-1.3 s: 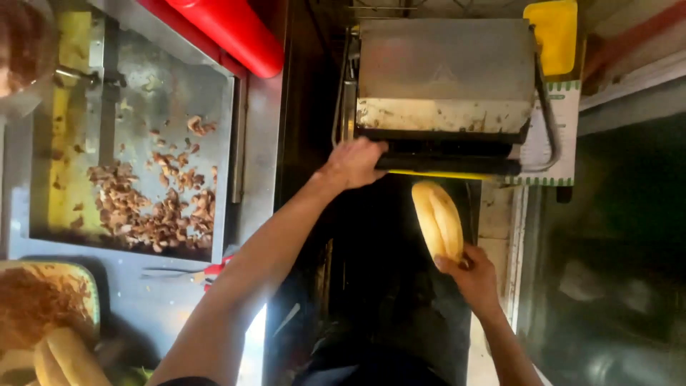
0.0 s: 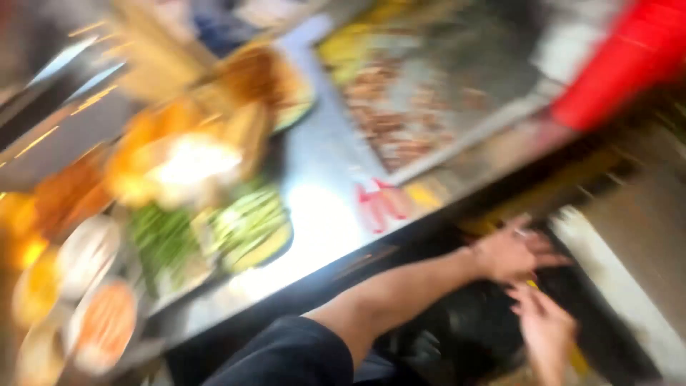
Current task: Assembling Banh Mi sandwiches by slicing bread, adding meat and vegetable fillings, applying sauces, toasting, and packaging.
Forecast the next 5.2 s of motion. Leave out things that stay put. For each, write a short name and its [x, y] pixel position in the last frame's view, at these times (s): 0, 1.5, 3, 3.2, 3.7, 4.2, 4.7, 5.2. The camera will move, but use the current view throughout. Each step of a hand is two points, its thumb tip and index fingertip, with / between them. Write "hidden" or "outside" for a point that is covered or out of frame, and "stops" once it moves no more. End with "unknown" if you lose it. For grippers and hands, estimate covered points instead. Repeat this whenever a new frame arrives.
split baguette with pâté: hidden [79, 192] [218, 181] [223, 195] [86, 332] [85, 332] [118, 290] [106, 293]
metal tongs: hidden [181, 263] [181, 263] [181, 263] [189, 245] [165, 234] [113, 259] [129, 284]
bunch of green herbs: hidden hidden hidden hidden hidden hidden [66, 266] [104, 303]
left hand: [536, 277]/[563, 257] [91, 220]/[70, 206] [196, 215]/[158, 184] [191, 236]/[200, 220] [135, 337]/[70, 340] [107, 351]/[79, 330] [154, 297]/[100, 295] [149, 298]/[87, 301]
right hand: [523, 286]/[521, 285] [156, 195]/[156, 140] [251, 168]/[244, 126] [268, 181]/[260, 142] [184, 274]/[192, 239] [189, 240]/[188, 221] [117, 271]/[133, 247] [138, 297]/[141, 269]

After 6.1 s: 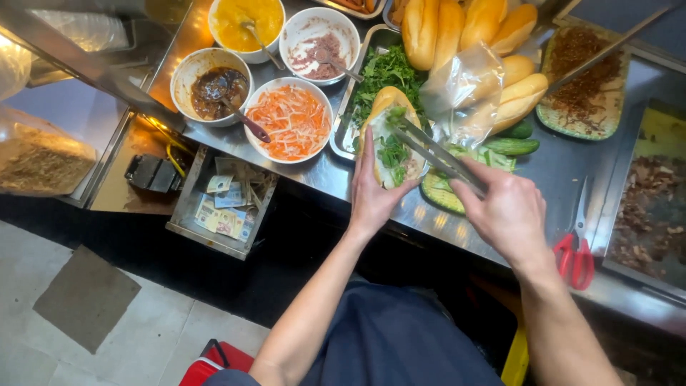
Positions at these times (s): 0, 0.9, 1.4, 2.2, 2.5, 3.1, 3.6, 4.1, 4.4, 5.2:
split baguette with pâté: [393, 138] [414, 140] [439, 153] [428, 128] [413, 99] outside outside outside outside outside
metal tongs: [442, 159] [529, 194] [502, 187] [465, 182] [578, 143] outside outside outside outside outside
bunch of green herbs: [393, 147] [417, 139] [435, 167] [425, 141] [412, 112] outside outside outside outside outside
portion of cucumber strips: hidden [475, 162] [450, 141] [429, 116] [413, 86] outside outside outside outside outside
left hand: [419, 181]/[366, 120] [429, 164]/[391, 124] [455, 206]/[414, 143] [452, 179]/[398, 112] [442, 146]/[375, 84] [284, 24]/outside outside outside outside outside
right hand: [458, 186]/[464, 160] [534, 209]/[537, 199] [501, 214]/[510, 196] [466, 213]/[474, 193] [569, 188]/[577, 163] outside outside outside outside outside

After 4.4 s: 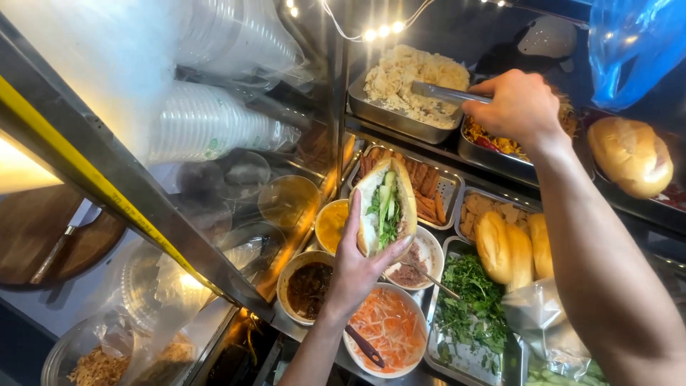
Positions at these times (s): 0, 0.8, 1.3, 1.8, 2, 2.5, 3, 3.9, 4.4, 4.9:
split baguette with pâté: [385, 208] [395, 210] [386, 193] [379, 216] [380, 222] [391, 247] [391, 256] [377, 211] [370, 200] [377, 276]
metal tongs: [456, 96] [457, 105] [496, 102] [440, 249] [448, 276] [461, 273] [445, 264] [472, 93] [443, 190] [431, 282]
bunch of green herbs: [385, 218] [394, 220] [386, 203] [384, 234] [378, 223] [392, 266] [390, 276] [380, 228] [372, 215] [371, 282]
portion of pale shredded meat: hidden [419, 101] [433, 66] [376, 199] [379, 219] [391, 247] [394, 258] [378, 211] [370, 202] [385, 285]
portion of pale shredded meat: hidden hidden hidden hidden hidden hidden hidden [418, 94] [371, 159] [366, 246]
left hand: [406, 240]/[355, 189] [415, 247]/[365, 190] [416, 231]/[354, 178] [414, 251]/[346, 209] [405, 263]/[347, 214] [395, 271]/[364, 234] [385, 306]/[356, 262] [356, 240]/[339, 204] [357, 231]/[338, 200] [369, 322]/[340, 279]
right hand: [463, 102]/[473, 90] [462, 112]/[483, 98] [508, 118]/[521, 105] [457, 281]/[457, 247] [474, 319]/[474, 276] [478, 315]/[484, 273] [454, 301]/[462, 266] [486, 99]/[486, 87] [468, 222]/[471, 197] [449, 320]/[452, 279]

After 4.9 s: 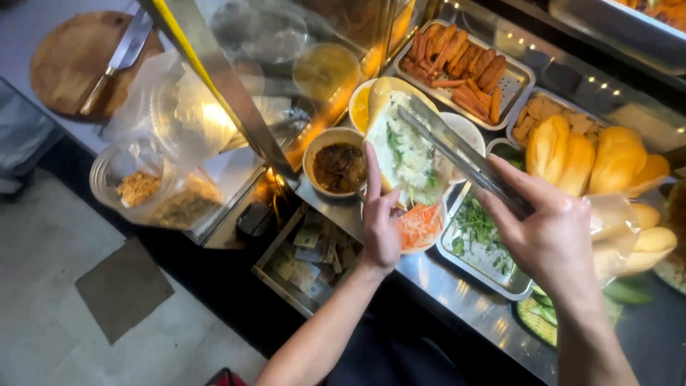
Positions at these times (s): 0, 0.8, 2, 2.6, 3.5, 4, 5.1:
split baguette with pâté: [407, 145] [337, 234] [357, 200] [353, 206] [372, 223] [378, 222] [297, 230]
metal tongs: [466, 159] [426, 222] [490, 231] [437, 256] [437, 232] [466, 229] [504, 254]
portion of pale shredded meat: [414, 155] [338, 230] [359, 198] [347, 199] [373, 231] [381, 230] hidden
portion of pale shredded meat: [401, 109] [329, 211] [350, 177] hidden hidden hidden hidden
portion of pickled carrot and daikon: hidden [397, 217] [397, 201] [358, 219] [370, 217] [379, 218] [297, 226]
left hand: [389, 188]/[366, 144] [330, 274]/[298, 231] [346, 234]/[326, 194] [347, 237]/[321, 195] [363, 269]/[338, 221] [363, 270]/[334, 218] [287, 272]/[263, 225]
right hand: [476, 199]/[492, 158] [442, 253]/[443, 229] [505, 287]/[513, 245] [449, 308]/[453, 264] [447, 290]/[460, 247] [478, 292]/[498, 253] [388, 187]/[386, 175]

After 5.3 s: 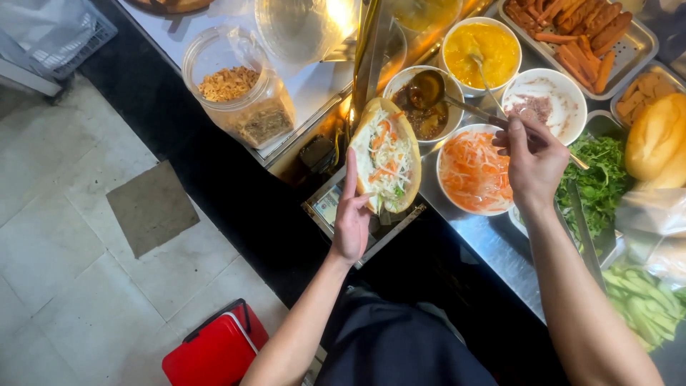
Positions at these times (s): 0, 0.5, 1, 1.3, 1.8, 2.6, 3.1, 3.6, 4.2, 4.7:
split baguette with pâté: [386, 155] [385, 157] [392, 153] [416, 127] [442, 139] [415, 121] [514, 183] outside outside outside
sauce ladle with brown handle: [474, 109] [469, 114] [483, 109] [525, 122] [536, 141] [552, 133] hidden hidden hidden hidden
portion of pickled carrot and daikon: [386, 151] [385, 153] [391, 148] [415, 121] [444, 137] [418, 116] [511, 179] hidden hidden hidden
left hand: [369, 196]/[350, 144] [367, 193]/[351, 150] [374, 188]/[357, 144] [396, 156]/[380, 117] [409, 154]/[398, 108] [390, 154]/[375, 105] [474, 224]/[472, 160] outside outside outside
right hand: [515, 124]/[511, 115] [499, 140]/[495, 129] [537, 121]/[530, 118] [606, 147]/[596, 142] [635, 196]/[623, 179] [624, 211]/[617, 193] [560, 208]/[540, 181] outside outside outside

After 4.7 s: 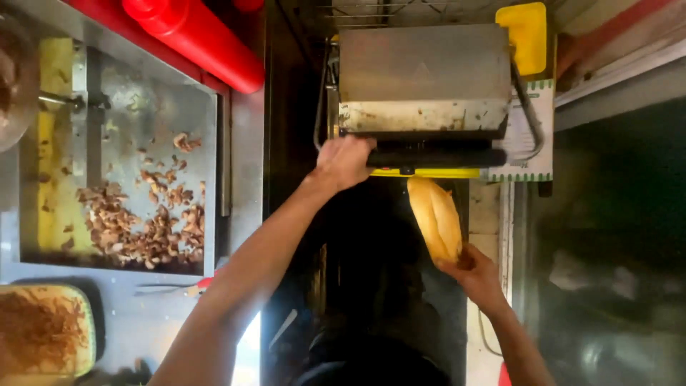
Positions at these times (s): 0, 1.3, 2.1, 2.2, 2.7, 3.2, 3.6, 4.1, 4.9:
red-handled scissors: [195, 285] [195, 285] [195, 285] [195, 285] [196, 287] [199, 302] outside outside outside
left hand: [356, 166]/[371, 151] [346, 201]/[343, 175] outside outside outside outside outside outside outside
right hand: [438, 263]/[447, 251] [369, 203]/[366, 203] outside outside [224, 341]/[199, 315] [225, 352]/[184, 313] outside outside outside

